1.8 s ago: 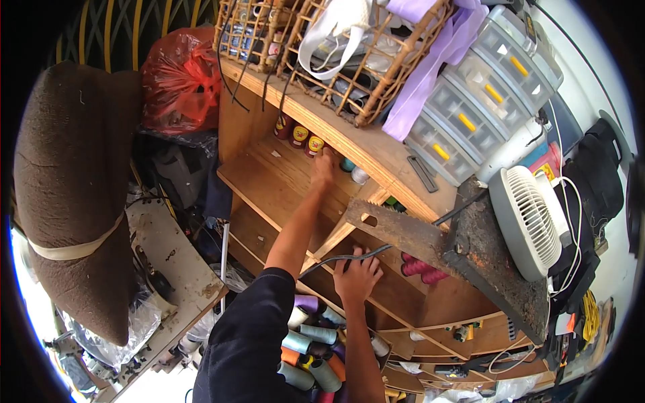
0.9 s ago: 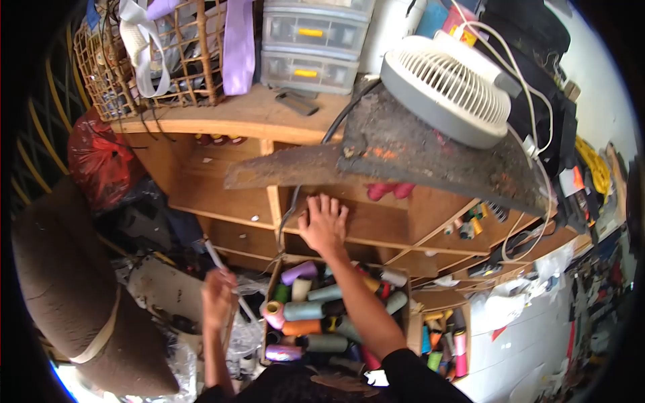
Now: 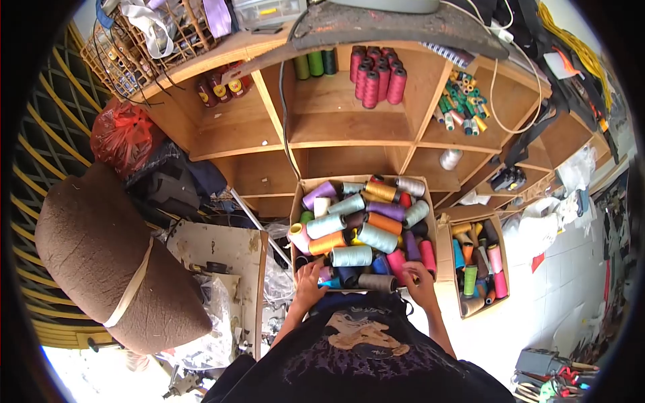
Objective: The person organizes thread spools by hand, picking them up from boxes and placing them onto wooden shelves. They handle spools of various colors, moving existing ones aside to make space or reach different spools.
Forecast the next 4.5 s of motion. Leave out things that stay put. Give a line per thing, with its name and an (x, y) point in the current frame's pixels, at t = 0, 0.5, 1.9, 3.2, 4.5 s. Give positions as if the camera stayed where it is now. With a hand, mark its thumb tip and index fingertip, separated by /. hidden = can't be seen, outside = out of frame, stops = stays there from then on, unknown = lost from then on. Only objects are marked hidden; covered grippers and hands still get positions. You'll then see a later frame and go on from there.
lilac thread spool with label: (321, 273) (317, 272) (312, 263) stops
left hand: (326, 287)/(322, 262) (322, 281)/(317, 260) (321, 277)/(309, 254) (366, 311)/(376, 278) (418, 290)/(412, 267)
right hand: (402, 273)/(404, 264) (393, 281)/(397, 272) (413, 278)/(425, 262) (392, 290)/(396, 281) (478, 286)/(485, 281)

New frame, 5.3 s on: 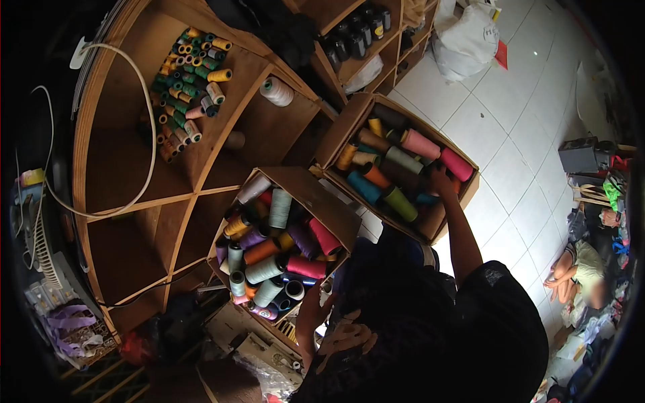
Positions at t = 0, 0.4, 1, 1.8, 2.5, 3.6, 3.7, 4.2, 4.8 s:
pale grey-green thread spool: (263, 270) (263, 270) (263, 270) (265, 271) (293, 254) (299, 230) (297, 231) (291, 227) (298, 231)
orange thread spool: (261, 251) (261, 251) (261, 251) (261, 251) (261, 251) (267, 259) (274, 259) (282, 249) (266, 258)
purple thread spool: (252, 239) (252, 239) (252, 239) (252, 239) (252, 239) (252, 239) (252, 239) (258, 233) (251, 266)
left hand: (335, 296)/(320, 279) (342, 299)/(327, 283) (321, 268)/(303, 253) (275, 266)/(250, 259) (310, 265)/(272, 248) (282, 259)/(245, 258) (289, 260)/(251, 255) (265, 234)/(227, 240) (256, 296)/(247, 283)
right hand: (429, 188)/(434, 167) (427, 187)/(433, 167) (430, 196)/(424, 176) (352, 260)/(337, 244) (338, 273)/(325, 258) (307, 251)/(299, 229) (305, 251)/(298, 229) (294, 257)/(275, 243) (283, 268)/(265, 255)

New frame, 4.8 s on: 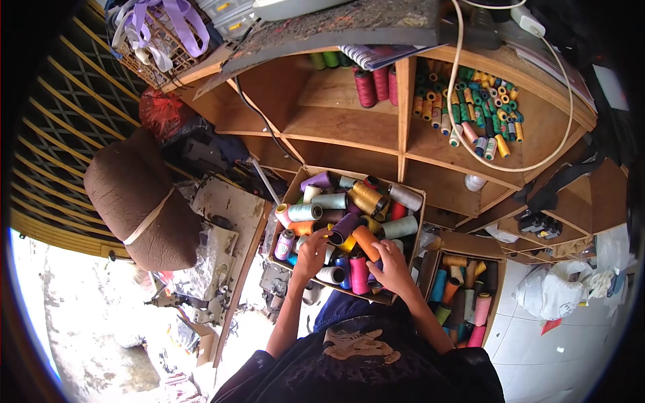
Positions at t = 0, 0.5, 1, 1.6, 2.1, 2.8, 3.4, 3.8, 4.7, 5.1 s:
pale blue thread spool: (304, 213) (304, 213) (310, 212) (300, 217) (316, 234) (307, 223) (319, 227) (323, 226) (319, 221) (319, 221)
left hand: (322, 246)/(330, 232) (316, 235)/(312, 221) (319, 225)/(307, 200) (305, 230)/(299, 207) (310, 244)/(318, 222) (305, 233)/(302, 209) (312, 238)/(315, 213) (314, 237)/(317, 213) (303, 230)/(306, 209) (297, 204)/(300, 182)
right hand: (369, 264)/(375, 244) (351, 269)/(356, 249) (350, 273)/(357, 254) (339, 266)/(349, 250) (322, 260)/(335, 243) (312, 262)/(318, 241) (314, 267)/(318, 246) (324, 260)/(326, 244) (336, 270)/(344, 250) (372, 265)/(392, 246)

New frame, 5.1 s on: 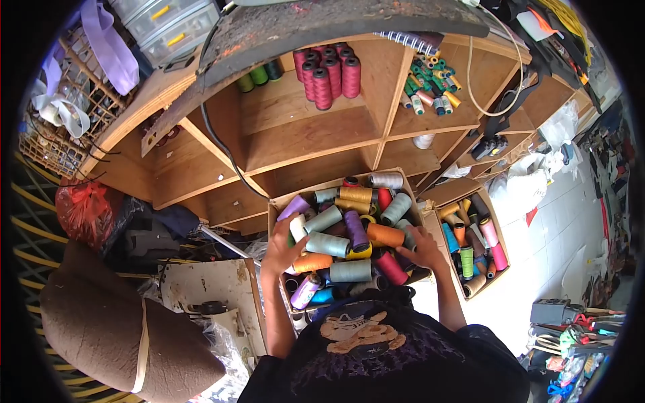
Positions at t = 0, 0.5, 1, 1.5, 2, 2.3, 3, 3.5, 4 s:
lime green thread spool: (245, 83) hidden hidden hidden hidden hidden (276, 116) (276, 210) (295, 300)
bright green thread spool: (259, 76) hidden hidden hidden hidden hidden (282, 111) (287, 196) (303, 281)
dark green thread spool: (273, 71) hidden hidden hidden hidden hidden (289, 97) (291, 175) (308, 264)
left hand: (306, 239)/(295, 215) (282, 99)/(272, 86) (253, 81)/(242, 76) (251, 88)/(240, 83) (258, 100)/(246, 94) (263, 102)/(250, 95) (289, 84)/(265, 80) (276, 172)/(258, 177) (291, 254)/(284, 254)

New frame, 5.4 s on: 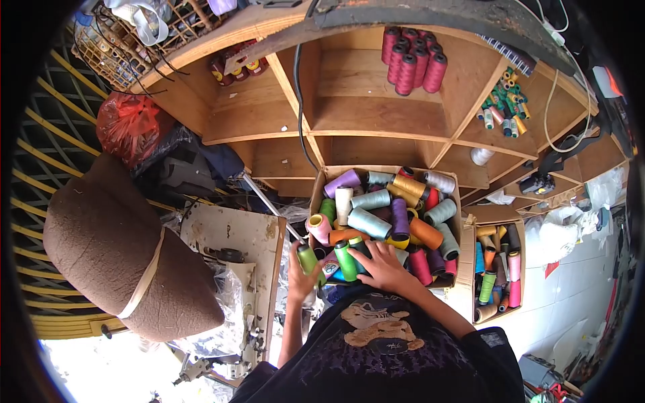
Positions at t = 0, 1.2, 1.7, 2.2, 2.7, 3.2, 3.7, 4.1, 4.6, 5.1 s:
lime green thread spool: (309, 262) (331, 194) stops
pale blue thread spool: (369, 224) (378, 208) (345, 63) hidden hidden hidden hidden hidden hidden hidden
large pale grey-blue thread spool: (396, 256) (396, 256) (389, 254) (406, 253) (426, 249) (429, 250) (432, 253) (441, 235) (391, 174) (353, 68)
left hand: (325, 262)/(301, 240) (380, 223)/(384, 198) (363, 66)/(341, 54) (351, 48)/(332, 37) (330, 59)/(317, 55) (344, 50)/(325, 45) (338, 53)/(329, 46) (380, 80)/(383, 71) (396, 202)/(386, 170) (364, 68)/(344, 57)
right hand: (360, 277)/(350, 249) (387, 228)/(397, 203) (391, 266)/(401, 235) (402, 268)/(417, 245) (422, 265)/(436, 244) (424, 266)/(438, 245) (426, 270)/(442, 250) (434, 253)/(457, 229) (393, 194)/(410, 153) (374, 129)/(384, 105)

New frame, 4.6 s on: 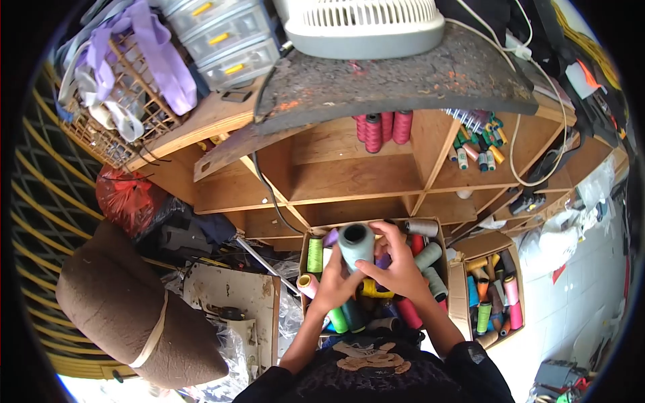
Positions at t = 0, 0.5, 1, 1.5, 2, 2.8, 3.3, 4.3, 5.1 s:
large pale grey-blue thread spool: (356, 247) (321, 133) hidden hidden hidden (319, 123) (327, 122) hidden (329, 110)
left hand: (367, 268)/(355, 238) (332, 131)/(314, 122) (330, 113)/(312, 105) (330, 109)/(311, 100) (330, 102)/(309, 91) (323, 132)/(303, 127) (321, 107)/(321, 108) (326, 105)/(307, 100) (339, 297)/(331, 287)
right hand: (358, 266)/(373, 225) (345, 197)/(352, 171) (343, 200)/(352, 172) (344, 200)/(351, 171) (344, 199)/(353, 173) (346, 197)/(355, 172) (346, 198)/(354, 172) (346, 198)/(352, 172) (359, 207)/(362, 190)

